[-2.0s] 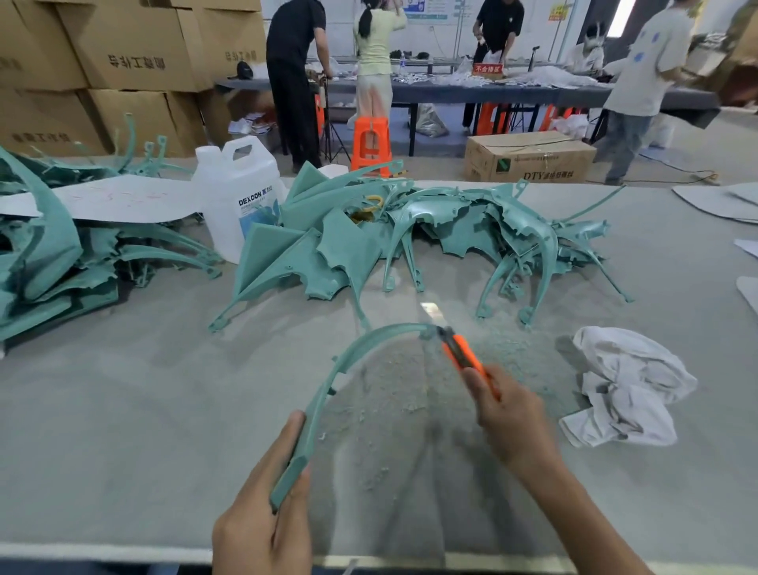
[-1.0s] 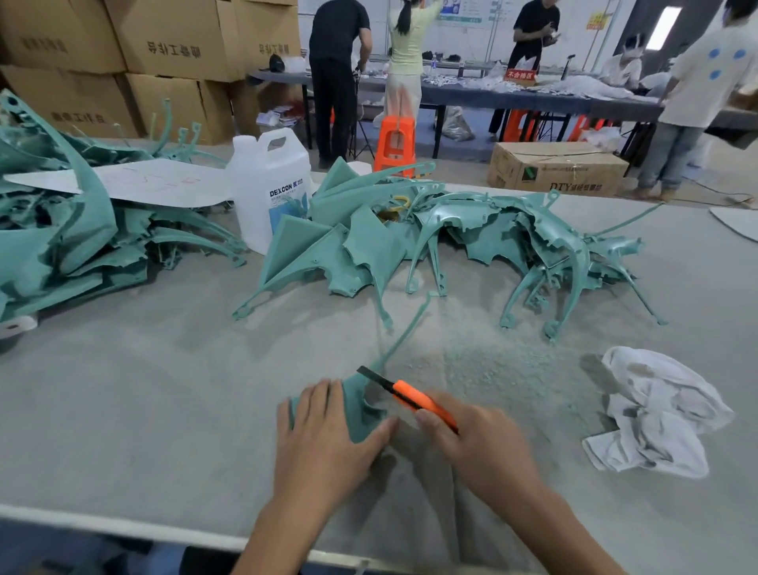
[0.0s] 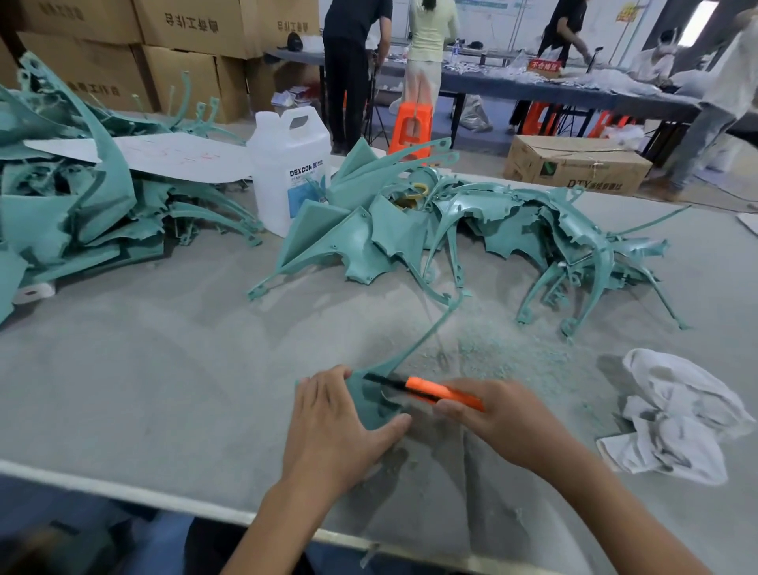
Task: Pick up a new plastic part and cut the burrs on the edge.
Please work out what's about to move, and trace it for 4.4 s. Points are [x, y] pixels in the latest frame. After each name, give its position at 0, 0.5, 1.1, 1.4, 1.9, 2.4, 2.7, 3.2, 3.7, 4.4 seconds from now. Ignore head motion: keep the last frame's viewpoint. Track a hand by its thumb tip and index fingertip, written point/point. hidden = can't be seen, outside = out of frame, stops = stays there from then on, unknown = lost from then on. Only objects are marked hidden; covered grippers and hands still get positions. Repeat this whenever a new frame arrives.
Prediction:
teal plastic part: [371, 397] [370, 390] [364, 385] [365, 385] [367, 394] [368, 389] [365, 402] [340, 405] [359, 366] [329, 371]
orange utility knife: [432, 390] [444, 396] [437, 411] [436, 415] [456, 410] [446, 443] [478, 421] [550, 380] [536, 389] [520, 391]
left hand: [404, 416]/[347, 374] [401, 421]/[362, 351] [388, 430]/[354, 344] [389, 428]/[351, 342] [383, 448]/[351, 349] [388, 443]/[349, 349] [387, 451]/[344, 358] [450, 355]/[448, 345] [466, 388]/[463, 394] [466, 374]/[464, 383]
right hand: [439, 402]/[437, 398] [449, 414]/[439, 395] [450, 426]/[437, 418] [450, 432]/[437, 423] [468, 435]/[455, 419] [461, 465]/[448, 441] [491, 457]/[482, 428] [561, 408]/[550, 398] [551, 412]/[533, 416] [535, 407]/[529, 413]

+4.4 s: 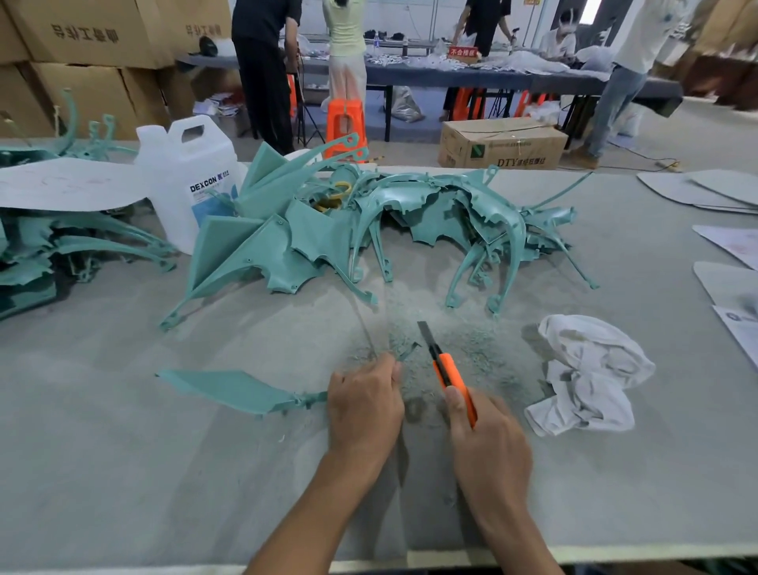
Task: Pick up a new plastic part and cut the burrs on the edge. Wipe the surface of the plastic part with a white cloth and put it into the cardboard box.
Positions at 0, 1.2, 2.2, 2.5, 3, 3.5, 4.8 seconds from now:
teal plastic part: [251, 394] [173, 481] [221, 454] [255, 406] [314, 402] [275, 407] hidden
orange utility knife: [450, 376] [467, 404] stops
white cloth: [590, 375] [567, 385] [592, 388] [601, 389] [402, 311] [296, 336] hidden
left hand: [395, 369]/[394, 378] [305, 357]/[290, 385] [205, 444]/[176, 388] [253, 439]/[259, 391] [298, 484]/[328, 389] [317, 467]/[316, 378] unknown
right hand: [460, 390]/[458, 396] [554, 355]/[560, 343] unknown

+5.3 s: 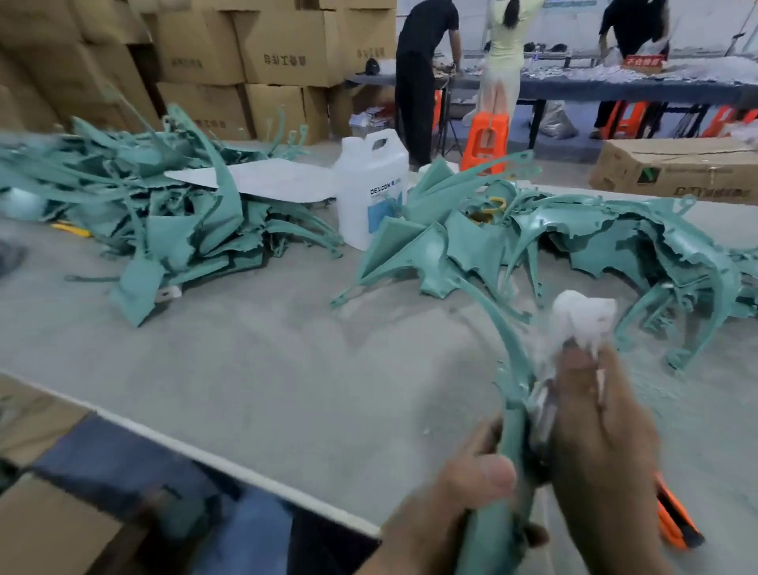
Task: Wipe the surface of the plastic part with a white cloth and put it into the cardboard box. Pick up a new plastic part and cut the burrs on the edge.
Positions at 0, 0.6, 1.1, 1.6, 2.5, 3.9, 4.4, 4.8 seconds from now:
teal plastic part: [476, 248] [476, 248] [476, 248] [476, 248] [482, 245] [513, 379] [485, 380] [480, 382]
orange utility knife: [672, 512] hidden hidden hidden [628, 448] [669, 443] [603, 445] [573, 452]

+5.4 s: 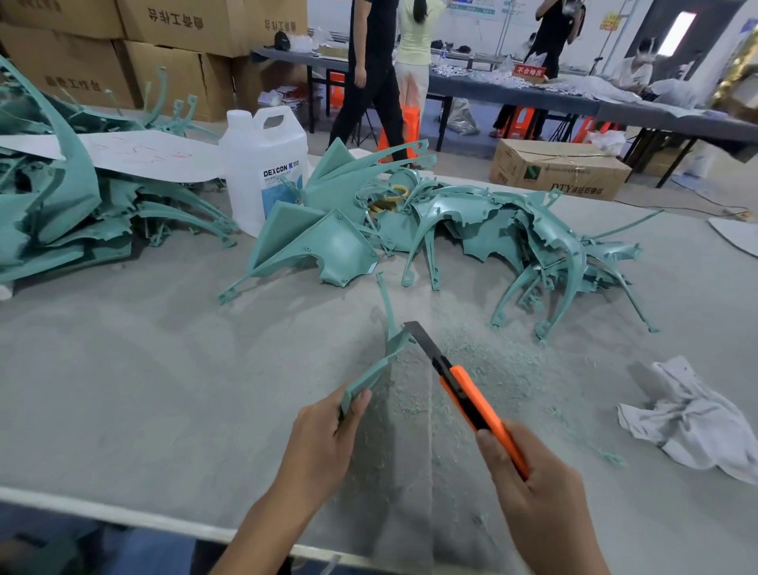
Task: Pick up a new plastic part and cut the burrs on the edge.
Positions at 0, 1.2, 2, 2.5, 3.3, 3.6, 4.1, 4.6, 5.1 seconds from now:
teal plastic part: [377, 368] [374, 362] [382, 375] [368, 410] [360, 395] [360, 395] [362, 396] [361, 393] [372, 393]
orange utility knife: [474, 401] [463, 413] [496, 422] [496, 434] [459, 459] [467, 448] [466, 447] [476, 444] [463, 463]
left hand: [364, 390]/[365, 422] [359, 388]/[345, 427] [337, 412]/[365, 374] [356, 431]/[346, 388] [376, 433]/[353, 381] [377, 434]/[354, 382] [375, 436]/[355, 383] [378, 444]/[368, 390] [386, 446]/[362, 402]
right hand: [477, 445]/[473, 446] [456, 452]/[469, 455] [512, 458]/[489, 472] [501, 469]/[500, 471] [468, 493]/[472, 480] [476, 480]/[478, 457] [475, 480]/[480, 457] [485, 480]/[493, 457] [467, 495]/[477, 483]

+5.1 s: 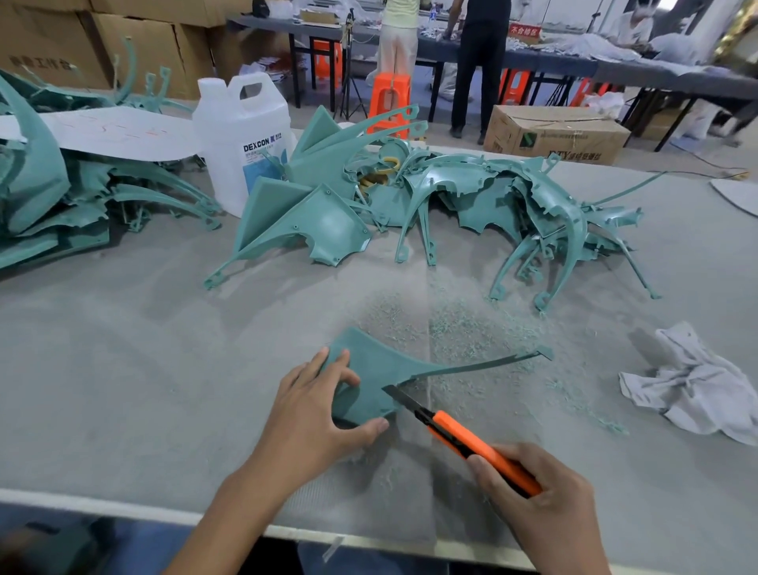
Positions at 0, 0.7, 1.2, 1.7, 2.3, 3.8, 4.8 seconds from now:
teal plastic part: [370, 373] [371, 374] [372, 374] [379, 394] [390, 392] [245, 393] [265, 352]
orange utility knife: [464, 440] [470, 431] [470, 423] [469, 425] [533, 376] [517, 379] [474, 392]
left hand: [385, 427]/[359, 384] [387, 425]/[358, 386] [389, 423]/[358, 384] [418, 432]/[364, 391] [423, 427]/[375, 388] [380, 336]/[376, 319] [391, 345]/[387, 358]
right hand: [469, 471]/[479, 459] [478, 458]/[484, 450] [473, 451]/[485, 449] [471, 460]/[482, 445] [527, 412]/[546, 385] [523, 421]/[525, 403] [480, 420]/[482, 419]

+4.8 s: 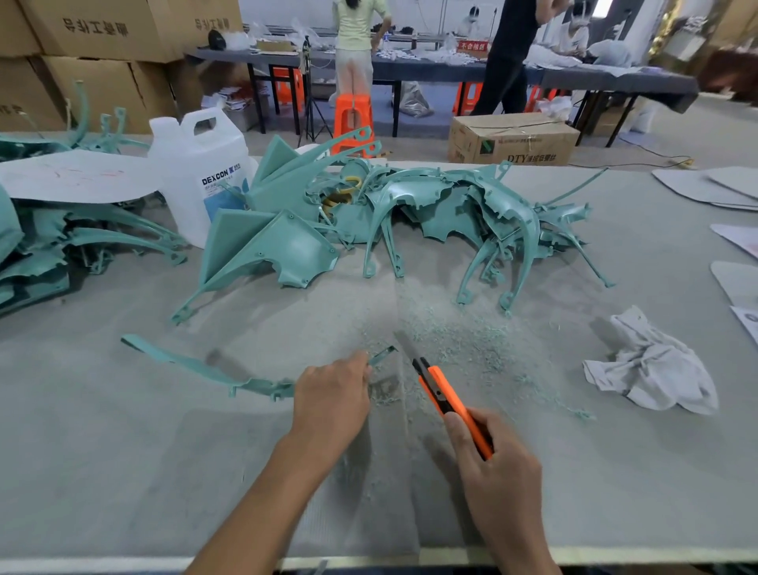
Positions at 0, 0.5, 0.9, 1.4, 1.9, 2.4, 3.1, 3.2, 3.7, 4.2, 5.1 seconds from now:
teal plastic part: [237, 382] [236, 387] [225, 384] [405, 333] [343, 413] [363, 373] [342, 350] [341, 363] [350, 377] [320, 367] [249, 339]
orange utility knife: [444, 397] [430, 399] [447, 395] [482, 375] [456, 377] [412, 373] [440, 392] [428, 405] [453, 351] [493, 344] [514, 366]
left hand: [363, 360]/[361, 374] [363, 364]/[359, 379] [374, 348]/[367, 363] [304, 201]/[335, 191] [259, 306]/[276, 320] [361, 371]/[340, 349] [333, 385]/[341, 336] [325, 391]/[340, 338] [309, 420]/[334, 339] [281, 429]/[307, 338] [199, 338]/[143, 314]
right hand: [451, 424]/[454, 422] [434, 420]/[443, 430] [446, 415]/[455, 428] [487, 411]/[481, 417] [461, 412]/[457, 405] [421, 402]/[414, 407] [460, 421]/[448, 405] [452, 451]/[437, 403] [472, 378]/[457, 360] [501, 371]/[489, 362] [522, 387]/[511, 382]

